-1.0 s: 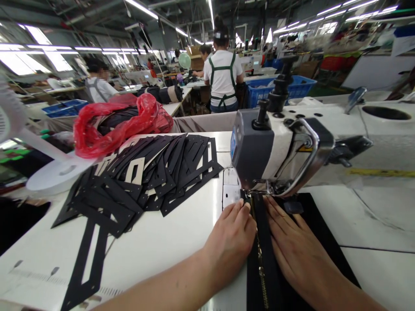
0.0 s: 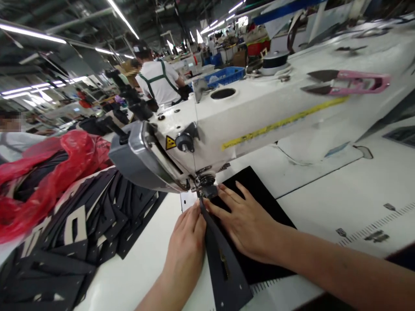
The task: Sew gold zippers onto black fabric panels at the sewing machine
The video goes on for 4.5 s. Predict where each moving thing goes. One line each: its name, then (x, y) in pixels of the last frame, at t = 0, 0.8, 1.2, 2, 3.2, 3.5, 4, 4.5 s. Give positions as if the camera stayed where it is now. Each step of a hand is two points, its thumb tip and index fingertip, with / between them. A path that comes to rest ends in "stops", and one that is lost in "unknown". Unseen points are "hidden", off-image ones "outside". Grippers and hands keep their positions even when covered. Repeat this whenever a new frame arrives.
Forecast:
black fabric panel with gold zipper: (228, 244) (231, 244) (230, 245) (228, 234) (228, 232) (227, 219) (223, 212) (219, 204)
left hand: (204, 223)/(211, 209) (204, 223)/(210, 211) (204, 225)/(210, 213) (207, 216)/(212, 211) (207, 210)/(208, 212) (203, 216)/(209, 208) (204, 221)/(211, 213) (203, 212)/(209, 206)
right hand: (223, 220)/(204, 200) (215, 220)/(204, 197) (216, 222)/(206, 196) (226, 213)/(208, 199) (222, 208)/(210, 195) (223, 205)/(207, 193) (227, 216)/(207, 202) (220, 221)/(208, 204)

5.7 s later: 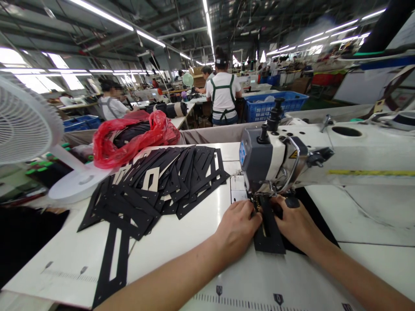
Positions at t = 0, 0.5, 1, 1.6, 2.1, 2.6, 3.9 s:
black fabric panel with gold zipper: (271, 218) (273, 215) (273, 218) (271, 209) (269, 203) (265, 200) (265, 199)
left hand: (259, 221)/(262, 217) (256, 222)/(260, 218) (259, 234)/(262, 228) (258, 220)/(261, 216) (256, 216)/(259, 212) (252, 206)/(255, 206) (250, 208)/(253, 207)
right hand: (270, 207)/(267, 205) (269, 193)/(271, 201) (285, 243)/(266, 229) (280, 226)/(265, 219) (277, 211)/(263, 207) (273, 204)/(265, 205) (273, 201)/(268, 196)

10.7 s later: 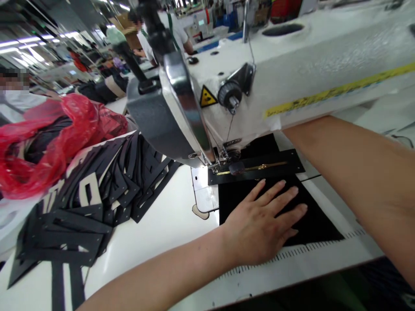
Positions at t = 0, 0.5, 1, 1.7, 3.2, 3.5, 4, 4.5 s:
black fabric panel with gold zipper: (263, 177) (261, 174) (260, 178) (257, 171) (256, 165) (259, 162) (259, 162) (230, 213)
left hand: (297, 231)/(306, 208) (299, 233)/(308, 210) (229, 198)/(233, 191) (214, 184)/(217, 183) (215, 179)/(217, 181) (216, 179)/(218, 180) (214, 178)/(215, 179) (210, 202)/(214, 193)

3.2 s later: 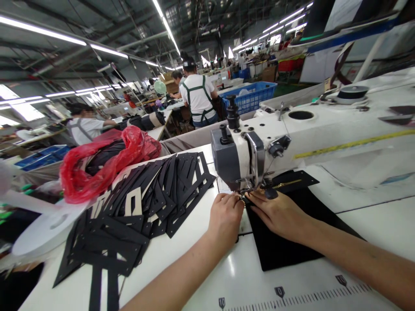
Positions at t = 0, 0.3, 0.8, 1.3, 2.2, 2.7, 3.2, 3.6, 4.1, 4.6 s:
black fabric panel with gold zipper: (280, 194) (283, 192) (283, 192) (261, 237) (278, 231) (272, 243) (277, 240) (277, 241) (277, 244) (273, 243)
left hand: (242, 204)/(243, 207) (243, 204)/(244, 205) (241, 203)/(242, 204) (240, 225)/(242, 217) (245, 207)/(252, 201) (234, 233)/(239, 230) (246, 221)/(245, 219) (245, 221)/(246, 219) (245, 223)/(246, 219) (243, 221)/(243, 206)
right hand: (254, 205)/(245, 195) (254, 204)/(244, 195) (260, 207)/(254, 192) (283, 279)/(257, 252) outside/(227, 301) (297, 193)/(282, 188) (294, 184)/(281, 180) (294, 180)/(287, 180) (283, 186)/(293, 188) (263, 213)/(254, 200)

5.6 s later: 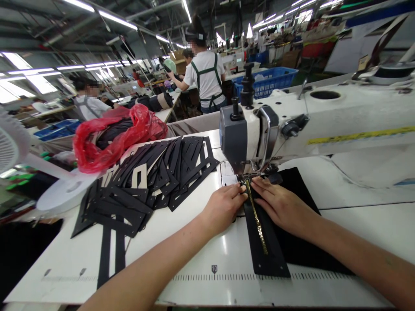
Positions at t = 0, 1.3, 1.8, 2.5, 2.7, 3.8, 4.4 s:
black fabric panel with gold zipper: (271, 221) (268, 219) (267, 214) (262, 195) (260, 191) (260, 184) (263, 188)
left hand: (244, 201)/(250, 197) (250, 218)/(255, 209) (250, 211)/(253, 206) (246, 196)/(250, 193) (244, 193)/(249, 191) (250, 198)/(250, 197) (250, 203)/(252, 202)
right hand: (259, 197)/(249, 185) (264, 224)/(254, 206) (260, 218)/(253, 197) (254, 192)/(246, 182) (253, 188)/(246, 184) (262, 196)/(252, 197) (253, 183)/(257, 183)

